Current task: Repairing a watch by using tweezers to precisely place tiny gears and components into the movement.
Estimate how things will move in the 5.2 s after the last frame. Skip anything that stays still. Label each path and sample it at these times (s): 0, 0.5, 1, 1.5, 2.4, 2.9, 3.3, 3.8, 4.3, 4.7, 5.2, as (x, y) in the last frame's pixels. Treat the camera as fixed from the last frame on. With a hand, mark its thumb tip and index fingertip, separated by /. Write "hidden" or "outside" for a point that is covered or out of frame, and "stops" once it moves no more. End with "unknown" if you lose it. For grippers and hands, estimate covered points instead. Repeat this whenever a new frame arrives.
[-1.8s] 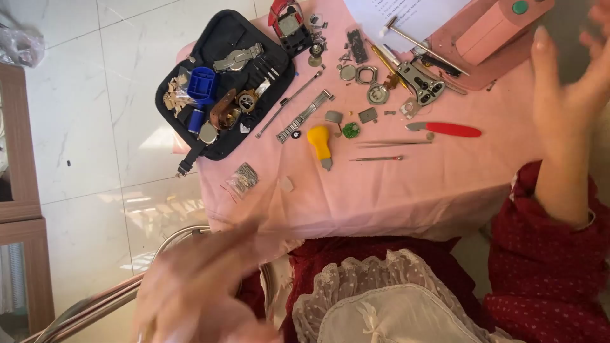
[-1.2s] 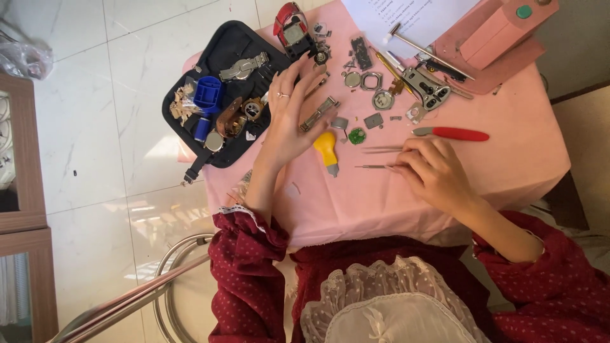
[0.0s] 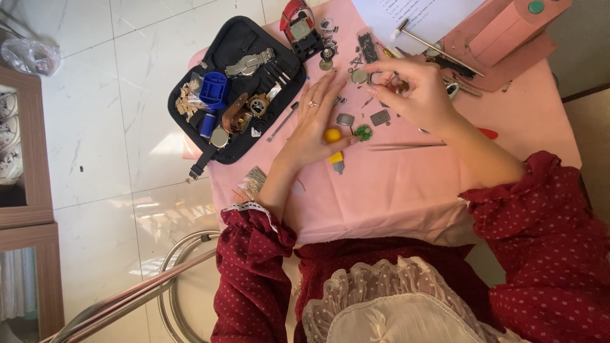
small precision screwdriver with red band: (386, 82) (378, 99) (374, 109) (372, 109) (366, 115) (368, 115) (369, 113) stops
right hand: (369, 88)/(365, 71) (372, 93)/(378, 107) (366, 105)/(376, 115) (366, 106)/(375, 117) (363, 113)/(378, 113) (364, 116)/(374, 114) (368, 115)/(374, 112) (367, 116)/(375, 109) (367, 115)/(373, 111) (371, 117)/(373, 114) (370, 121)/(373, 116)

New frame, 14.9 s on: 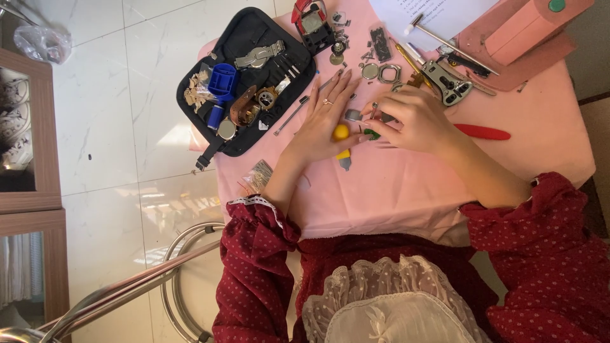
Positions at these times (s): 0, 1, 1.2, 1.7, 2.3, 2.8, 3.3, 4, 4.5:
small precision screwdriver with red band: (373, 113) (379, 111) (381, 111) (381, 111) (382, 113) (384, 116) (384, 112) (377, 174) (384, 179)
right hand: (367, 122)/(374, 113) (367, 119)/(377, 112) (368, 118)/(372, 113) (369, 119)/(378, 114) (371, 121)/(371, 117) (374, 124)/(376, 117) (372, 122)/(375, 116) (367, 171)/(382, 157) (393, 160)/(393, 148)

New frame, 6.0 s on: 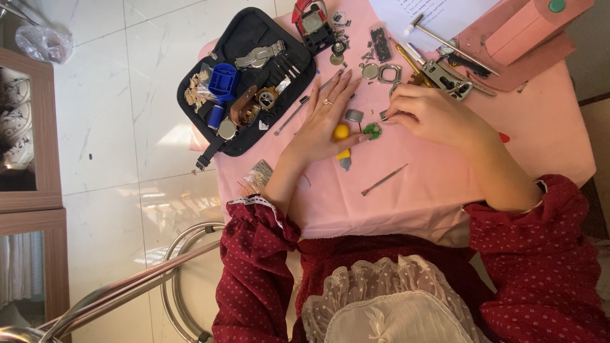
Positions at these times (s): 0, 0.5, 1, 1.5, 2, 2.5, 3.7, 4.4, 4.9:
metal tweezers: (400, 113) (400, 115) (408, 106) (392, 115) (386, 117) (386, 117) (403, 105) stops
left hand: (372, 141)/(360, 81) (371, 140)/(360, 82) (371, 140)/(361, 82) (372, 140)/(361, 82) (371, 141)/(361, 82) (371, 141)/(361, 82) (370, 141)/(364, 84) (376, 140)/(363, 124) (369, 120)/(368, 118)
right hand: (393, 118)/(391, 116) (390, 119)/(393, 115) (398, 114)/(401, 108) (383, 118)/(386, 113) (379, 120)/(383, 116) (378, 121)/(383, 117) (395, 113)/(396, 104) (394, 112)/(394, 102) (393, 106)/(393, 99)

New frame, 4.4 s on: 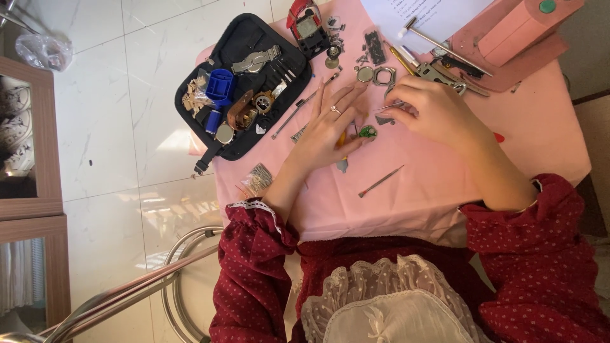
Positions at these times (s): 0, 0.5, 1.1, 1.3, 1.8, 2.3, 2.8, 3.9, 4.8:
metal tweezers: (397, 106) (399, 105) (398, 105) (398, 105) (397, 105) (395, 103) (390, 102) (391, 104) (416, 93)
left hand: (371, 141)/(358, 126) (364, 122)/(362, 120) (365, 122)/(366, 115) (364, 121)/(365, 114) (355, 113)/(363, 99) (347, 111)/(359, 91) (361, 129)/(374, 91) (366, 139)/(377, 95) (349, 143)/(367, 107)
right hand: (388, 113)/(388, 104) (388, 107)/(387, 101) (386, 108)/(387, 103) (386, 110)/(387, 104) (386, 111)/(387, 104) (383, 107)/(384, 101) (381, 102)/(382, 98) (383, 102)/(388, 103) (402, 91)/(409, 82)

